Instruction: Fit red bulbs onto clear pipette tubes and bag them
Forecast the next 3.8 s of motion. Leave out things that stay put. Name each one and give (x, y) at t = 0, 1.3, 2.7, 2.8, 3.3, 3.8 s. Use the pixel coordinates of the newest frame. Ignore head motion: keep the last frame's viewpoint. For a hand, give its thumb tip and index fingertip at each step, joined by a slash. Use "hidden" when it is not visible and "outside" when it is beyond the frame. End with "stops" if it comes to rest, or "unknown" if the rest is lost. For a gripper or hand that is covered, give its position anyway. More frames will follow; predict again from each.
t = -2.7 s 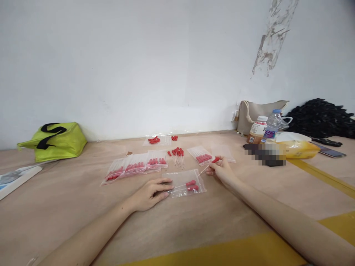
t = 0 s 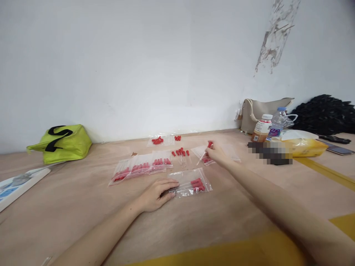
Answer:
clear pipette with red bulb: (205, 153) (198, 175) hidden hidden hidden hidden
clear pipette with red bulb: (189, 157) (189, 157) (196, 150) (205, 152) (203, 164) (192, 173)
right hand: (205, 151)/(205, 143) (204, 175)/(205, 171) (194, 151)/(192, 143) (204, 150)/(206, 139) (206, 161)/(208, 157) (199, 172)/(198, 170)

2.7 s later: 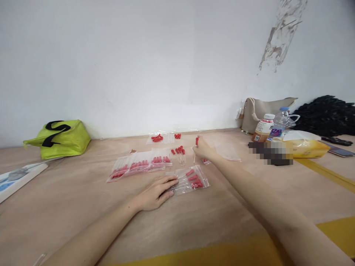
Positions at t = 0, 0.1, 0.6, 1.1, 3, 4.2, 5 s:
clear zip bag: (188, 180) (189, 180) (191, 180) (191, 181) (212, 151) stops
clear zip bag: (228, 152) (228, 152) (228, 152) (228, 152) hidden (188, 181) (188, 181)
clear pipette with red bulb: (196, 149) (205, 151) (203, 164) (192, 172) hidden hidden hidden
left hand: (172, 193)/(181, 182) (172, 193)/(181, 182) (173, 192)/(182, 182) (173, 192)/(183, 183) (171, 192)/(180, 183) (174, 200)/(184, 191) (175, 199)/(184, 190)
right hand: (194, 150)/(192, 141) (204, 150)/(206, 138) (206, 160)/(208, 156) (199, 172)/(198, 169) unknown

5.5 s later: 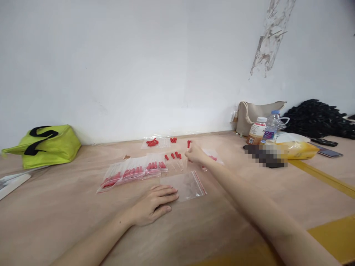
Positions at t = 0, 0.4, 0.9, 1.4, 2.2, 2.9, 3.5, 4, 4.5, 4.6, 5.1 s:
clear zip bag: (184, 186) (184, 186) (183, 186) (183, 187) (185, 187) (184, 187) (187, 189) (189, 191) (189, 192) (188, 191) (187, 189)
clear pipette with red bulb: (188, 151) (212, 169) (213, 168) (212, 172) (197, 190) (189, 191) (191, 196) stops
clear pipette with red bulb: hidden hidden hidden hidden hidden hidden hidden (180, 161) (186, 155) (194, 155) (214, 169)
right hand: (186, 155)/(186, 147) (209, 167)/(217, 158) (211, 165)/(218, 157) (209, 168)/(215, 159) (206, 193)/(207, 185) (194, 187)/(193, 191) (200, 182)/(202, 175) (186, 160)/(185, 162) (188, 153)/(186, 149) (194, 153)/(193, 145) (214, 165)/(219, 159)

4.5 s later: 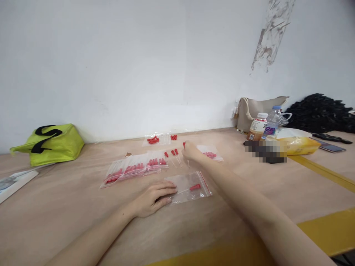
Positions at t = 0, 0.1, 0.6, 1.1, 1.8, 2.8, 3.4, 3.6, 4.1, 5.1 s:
clear pipette with red bulb: (186, 151) (193, 151) (213, 165) (208, 171) (190, 184) hidden hidden hidden hidden hidden
clear pipette with red bulb: hidden hidden (178, 156) (178, 156) (178, 156) (185, 151) (208, 166) (200, 173) (187, 182) (183, 180)
clear pipette with red bulb: hidden hidden (174, 158) (174, 158) (174, 158) (174, 158) (174, 158) (174, 158) (174, 158) (178, 151)
left hand: (170, 200)/(179, 192) (170, 198)/(179, 191) (169, 196)/(179, 190) (169, 195)/(178, 187) (169, 196)/(178, 183) (169, 196)/(179, 188) stops
right hand: (187, 149)/(186, 146) (193, 149)/(193, 141) (213, 160)/(218, 154) (209, 163)/(211, 163) (199, 182)/(198, 183) (185, 150)/(185, 139) (209, 161)/(213, 157) (208, 166)/(210, 164) (198, 180)/(194, 180) (179, 154)/(177, 145)

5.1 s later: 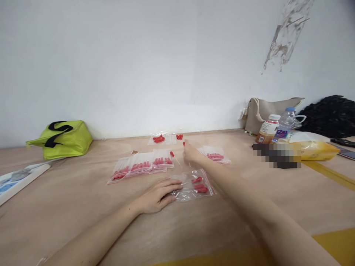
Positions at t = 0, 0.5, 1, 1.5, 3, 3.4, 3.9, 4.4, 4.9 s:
clear pipette with red bulb: (185, 151) (218, 165) (205, 178) (203, 181) hidden hidden hidden hidden hidden
clear pipette with red bulb: (175, 158) (175, 158) (175, 158) (175, 158) (180, 152) (219, 164) (213, 167) (219, 167) (202, 175)
right hand: (185, 153)/(183, 144) (214, 161)/(219, 152) (208, 175)/(209, 175) (212, 180)/(209, 179) (183, 150)/(180, 142) (218, 158)/(222, 151) (212, 163)/(218, 160) (220, 162)/(223, 160) (205, 174)/(206, 173)

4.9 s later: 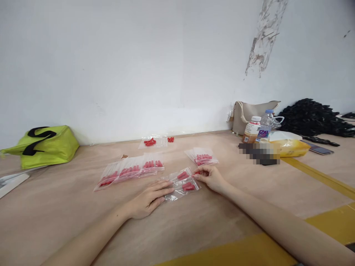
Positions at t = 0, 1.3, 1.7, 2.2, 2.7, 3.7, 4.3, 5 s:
clear zip bag: (180, 184) (187, 178) (180, 169) (178, 168) (178, 167) (176, 165) stops
left hand: (164, 198)/(176, 190) (163, 188)/(171, 186) (166, 188)/(172, 181) (169, 183)/(173, 178) (169, 179)/(171, 177) (171, 175)/(171, 177) stops
right hand: (195, 175)/(195, 174) (201, 179)/(204, 176) (191, 171)/(193, 169) (193, 175)/(190, 173) (190, 172)/(189, 173) (178, 174)/(178, 175) stops

